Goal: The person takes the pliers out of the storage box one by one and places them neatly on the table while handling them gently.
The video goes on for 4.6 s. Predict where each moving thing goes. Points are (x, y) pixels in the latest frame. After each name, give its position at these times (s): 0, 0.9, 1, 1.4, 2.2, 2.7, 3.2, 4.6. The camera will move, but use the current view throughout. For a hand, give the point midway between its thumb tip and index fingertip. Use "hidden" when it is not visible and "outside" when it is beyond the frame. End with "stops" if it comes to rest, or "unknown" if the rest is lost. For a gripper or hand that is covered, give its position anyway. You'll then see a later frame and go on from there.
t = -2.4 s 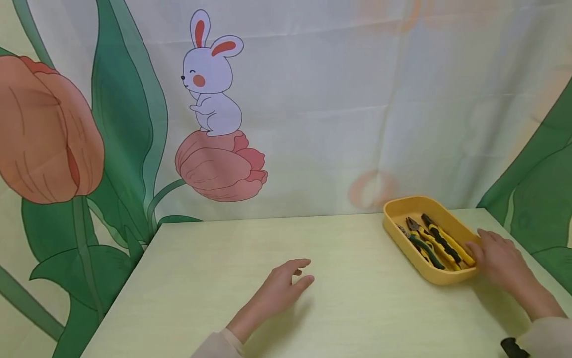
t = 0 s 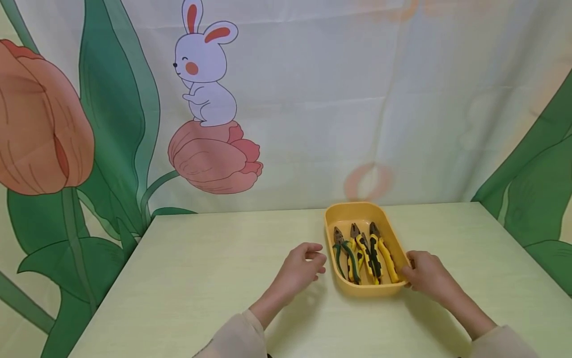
yellow plastic storage box: (366, 249) (341, 256) (340, 257) (339, 258) stops
left hand: (314, 244) (308, 235) (308, 235) (312, 238) (318, 264) stops
right hand: (383, 259) (359, 271) (358, 272) stops

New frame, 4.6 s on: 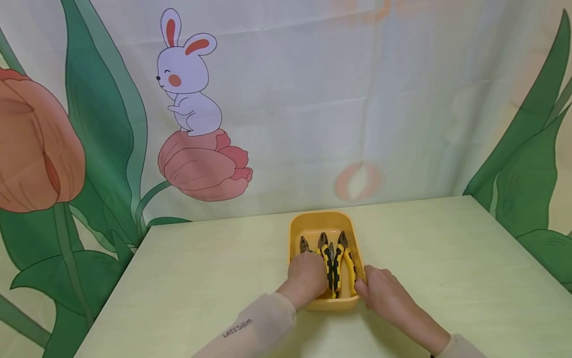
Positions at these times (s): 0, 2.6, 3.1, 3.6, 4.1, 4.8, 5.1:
pliers with green and yellow handles: (307, 253) hidden hidden (318, 243) (320, 241) (321, 236) (318, 232)

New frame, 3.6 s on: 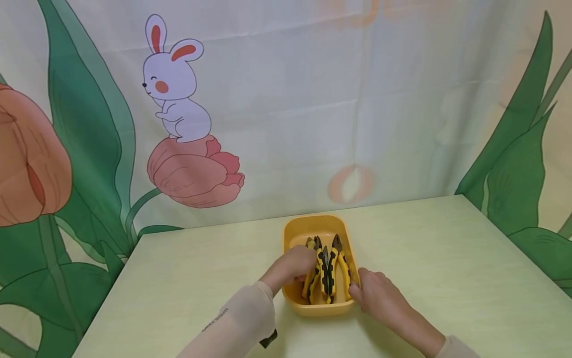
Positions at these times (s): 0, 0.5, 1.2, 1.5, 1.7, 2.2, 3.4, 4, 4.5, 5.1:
pliers with green and yellow handles: (308, 249) (310, 247) (311, 241) (309, 237) (306, 235) (295, 229) (247, 230) (231, 235) (215, 243) (206, 247)
left hand: (304, 250) (305, 250) (304, 245) (300, 241) (294, 236) (281, 230) (237, 231) (222, 236) (208, 243) (201, 248)

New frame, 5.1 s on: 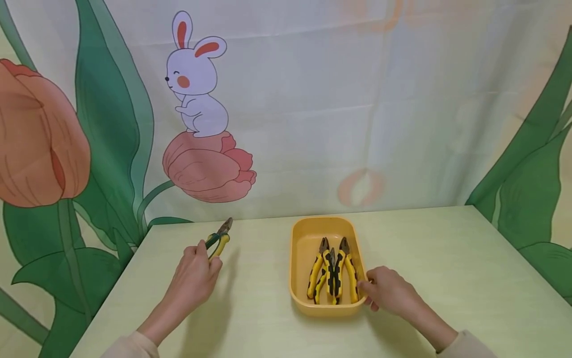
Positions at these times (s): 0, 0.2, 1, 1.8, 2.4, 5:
pliers with green and yellow handles: (216, 242) (213, 244) (184, 256) (179, 262) (183, 266) hidden
left hand: (211, 242) (208, 243) (183, 253) (178, 261) (182, 264) unknown

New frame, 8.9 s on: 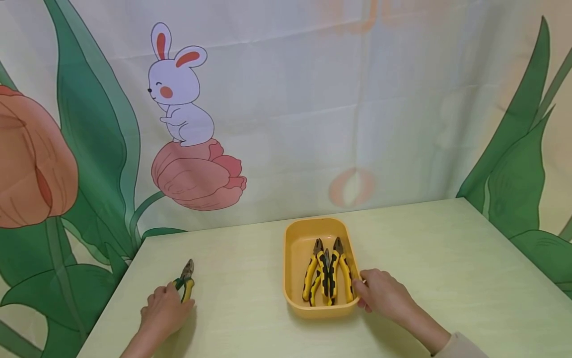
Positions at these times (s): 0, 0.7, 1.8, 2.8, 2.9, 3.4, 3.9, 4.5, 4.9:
left hand: (188, 281) (210, 265) (259, 257) (298, 252) (300, 253) (309, 254) (310, 255) (311, 258) (314, 268)

